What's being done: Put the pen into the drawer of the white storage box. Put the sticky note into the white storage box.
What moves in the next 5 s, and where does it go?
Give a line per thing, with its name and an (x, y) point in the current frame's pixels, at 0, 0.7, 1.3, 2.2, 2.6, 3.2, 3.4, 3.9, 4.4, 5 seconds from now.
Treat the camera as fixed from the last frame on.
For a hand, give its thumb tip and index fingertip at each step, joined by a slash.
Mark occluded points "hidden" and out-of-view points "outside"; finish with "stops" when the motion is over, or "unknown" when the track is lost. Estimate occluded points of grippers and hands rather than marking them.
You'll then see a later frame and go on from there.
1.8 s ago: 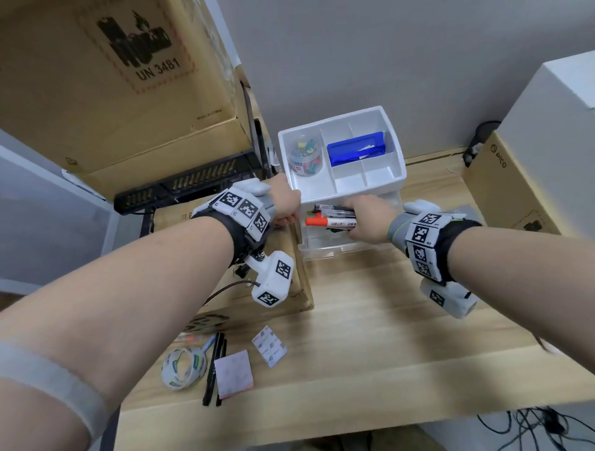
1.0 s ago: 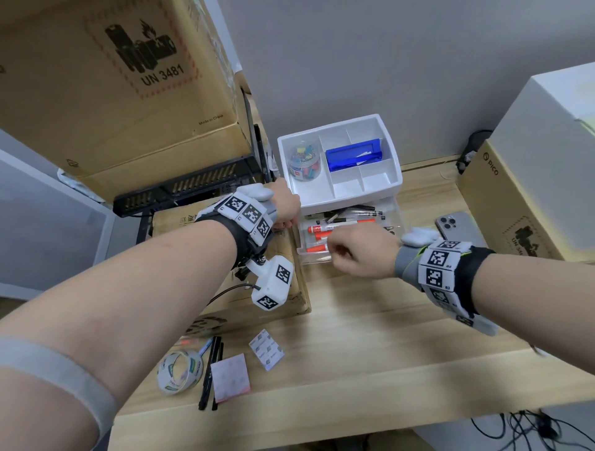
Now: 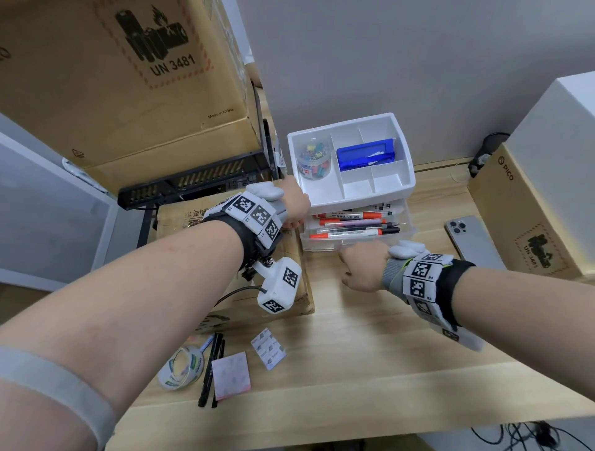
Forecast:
clear plastic drawer: (356, 232) (342, 217) (349, 217) stops
pink sticky note pad: (231, 375) (231, 375) (231, 375) (235, 376) (246, 370) (312, 384) (359, 372) (357, 288) (321, 210) (309, 191)
white printed sticky note pack: (268, 349) (268, 349) (268, 349) (261, 356) (281, 367) (327, 367) (368, 350) (371, 272) (333, 197) (321, 186)
left hand: (302, 196)/(295, 195) (301, 195)/(291, 189) (302, 207)/(298, 217) (225, 385)/(220, 365) (228, 374)/(232, 357) (314, 352)/(309, 356) (358, 344)/(355, 346) (360, 260)/(357, 267) (325, 182)/(325, 187) (297, 181)/(298, 172)
right hand: (346, 271)/(352, 264) (338, 239)/(352, 238) (356, 301)/(368, 301) (277, 356)/(263, 328) (289, 383)/(287, 342) (341, 361)/(332, 349) (382, 347)/(369, 333) (386, 272)/(380, 267) (335, 187)/(331, 183) (334, 172)/(325, 164)

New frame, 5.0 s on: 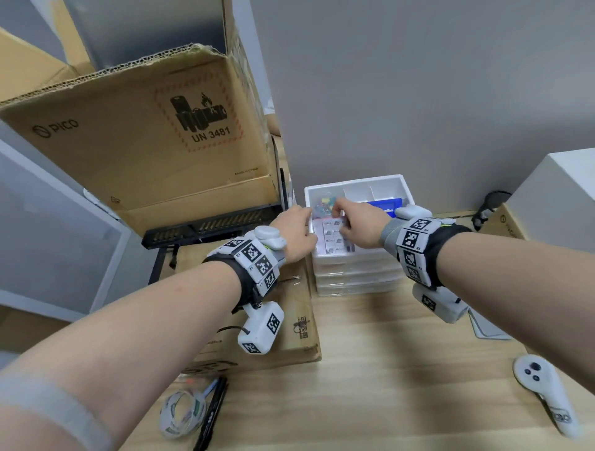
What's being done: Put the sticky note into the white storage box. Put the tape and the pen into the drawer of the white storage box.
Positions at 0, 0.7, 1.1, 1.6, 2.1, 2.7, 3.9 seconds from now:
roll of clear tape: (181, 413) (181, 413) (181, 413) (181, 413) (186, 410) (175, 431) (177, 435)
black marker and blue pen bunch: (210, 413) (210, 413) (210, 413) (210, 413) (207, 431) (215, 414) (216, 395)
left hand: (312, 234)/(313, 225) (310, 244)/(308, 232) (245, 257)/(248, 263) (133, 379)/(131, 387) (183, 448)/(177, 426) outside (185, 374)/(188, 357)
right hand: (346, 226)/(338, 218) (339, 235)/(341, 228) (252, 261)/(249, 252) (169, 427)/(168, 421) (223, 407)/(202, 391) (228, 405)/(227, 401) (247, 419)/(238, 402)

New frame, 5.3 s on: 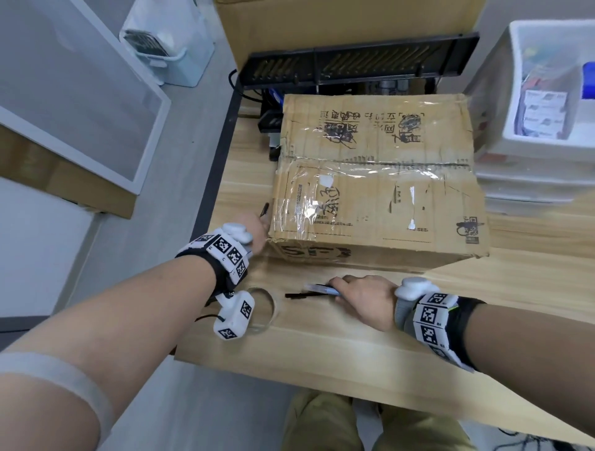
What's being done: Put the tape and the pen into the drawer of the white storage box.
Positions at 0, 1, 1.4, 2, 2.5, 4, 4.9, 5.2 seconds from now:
black marker and blue pen bunch: (326, 290) (564, 177) outside (594, 212) outside (565, 238) (524, 183) (544, 185)
clear pen with orange grip: hidden (437, 13) outside (582, 208) outside (560, 240) hidden hidden
left hand: (255, 226)/(250, 226) (444, 35)/(404, 107) outside (587, 169)/(571, 202) outside/(570, 210) (506, 101)/(480, 98) (506, 101)/(485, 98) (511, 99)/(488, 95)
right hand: (335, 296)/(338, 287) (557, 96)/(524, 191) outside/(587, 168) (588, 174)/(564, 194) outside/(593, 205) (546, 217)/(535, 213) (537, 194)/(538, 182) (565, 199)/(562, 192)

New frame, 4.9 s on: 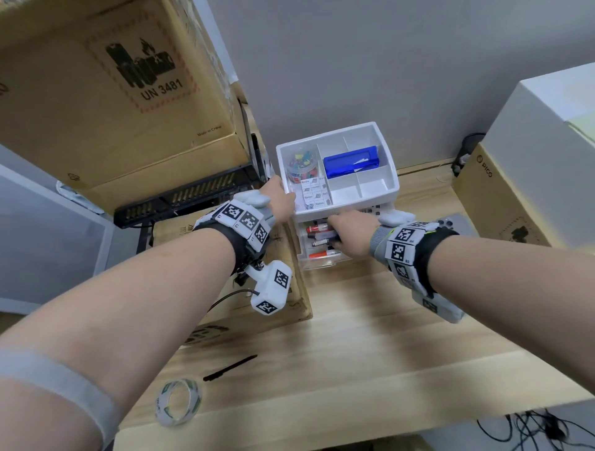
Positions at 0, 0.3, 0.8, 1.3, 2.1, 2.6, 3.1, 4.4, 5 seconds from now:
clear plastic drawer: (342, 242) (342, 242) (346, 225) (338, 222) (346, 220) stops
roll of clear tape: (178, 402) (178, 402) (178, 402) (178, 402) (178, 402) (178, 402) (178, 402) (178, 402) (192, 399)
thin black pen: (230, 367) (230, 367) (230, 367) (230, 367) (230, 367) (230, 367) (230, 367) (215, 377) (239, 383)
clear plastic drawer: hidden hidden hidden hidden (342, 245) (348, 260) stops
left hand: (288, 192)/(281, 190) (291, 190)/(283, 188) (287, 193)/(280, 189) (288, 197)/(280, 190) (287, 194)/(280, 189) (288, 195)/(280, 188) (286, 196)/(277, 189) (85, 344)/(82, 358) (198, 417)/(188, 415)
right hand: (335, 240)/(336, 231) (332, 245)/(332, 240) (336, 254)/(334, 241) (326, 246)/(328, 231) (339, 255)/(337, 245) (346, 268)/(347, 275) (343, 275)/(343, 278) (237, 375)/(231, 374) (242, 384)/(243, 382)

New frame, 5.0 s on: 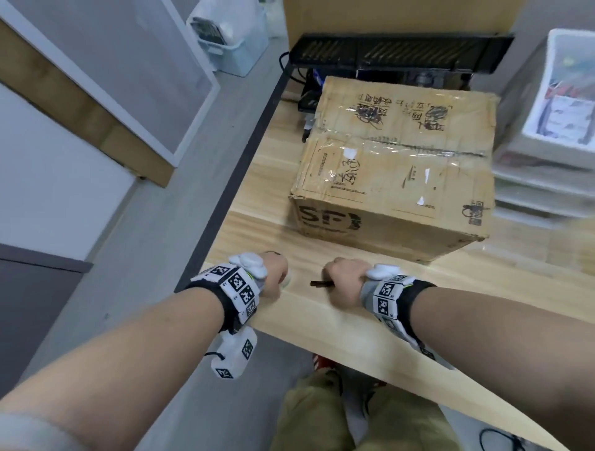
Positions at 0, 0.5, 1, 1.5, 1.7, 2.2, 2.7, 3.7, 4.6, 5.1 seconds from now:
roll of clear tape: (279, 272) (414, 300) (586, 318) (540, 216) (514, 216) (512, 205) (512, 205) (512, 205) hidden hidden
thin black pen: (325, 284) (444, 295) outside (546, 218) (509, 224) (500, 224) (547, 220) (547, 220) hidden hidden
clear plastic drawer: (539, 237) (539, 237) (539, 237) (539, 237) (539, 237) (539, 237) (539, 237) (528, 227) (516, 206) (519, 206)
left hand: (281, 290)/(274, 284) (401, 311)/(395, 302) (565, 298)/(585, 309) (541, 106)/(533, 114) (532, 105)/(514, 120) (534, 105)/(508, 112) (532, 104)/(512, 108) (526, 116)/(511, 118) (526, 124)/(513, 118) (519, 122)/(508, 121)
right hand: (332, 286)/(329, 285) (434, 317)/(440, 297) (577, 324)/outside (547, 227)/(564, 236) (515, 228)/(520, 231) (491, 229)/(495, 227) (501, 242)/(506, 233) (502, 270)/(499, 257) (493, 229)/(503, 215) (494, 230)/(505, 216)

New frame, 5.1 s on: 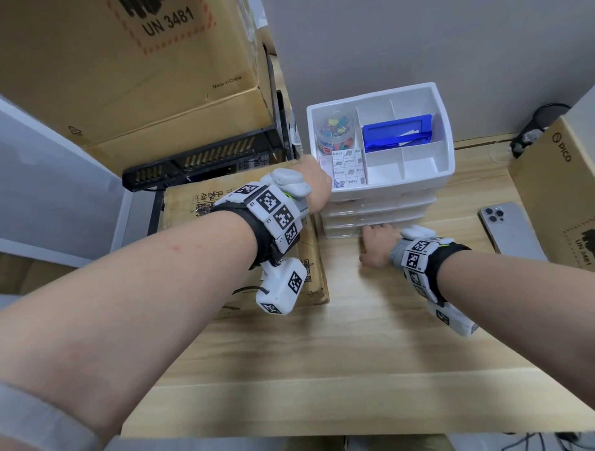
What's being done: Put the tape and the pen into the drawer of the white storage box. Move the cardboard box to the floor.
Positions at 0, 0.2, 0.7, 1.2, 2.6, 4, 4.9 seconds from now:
taped SF cardboard box: (244, 245) (244, 245) (244, 245) (236, 254) (181, 308) outside outside
left hand: (312, 186)/(312, 181) (309, 188)/(313, 194) (201, 198)/(193, 205) (192, 250)/(186, 261) (130, 324)/(146, 321) outside unknown
right hand: (361, 255)/(368, 237) (363, 256)/(369, 239) (314, 205)/(316, 229) (272, 229)/(290, 236) (211, 271)/(229, 278) outside outside

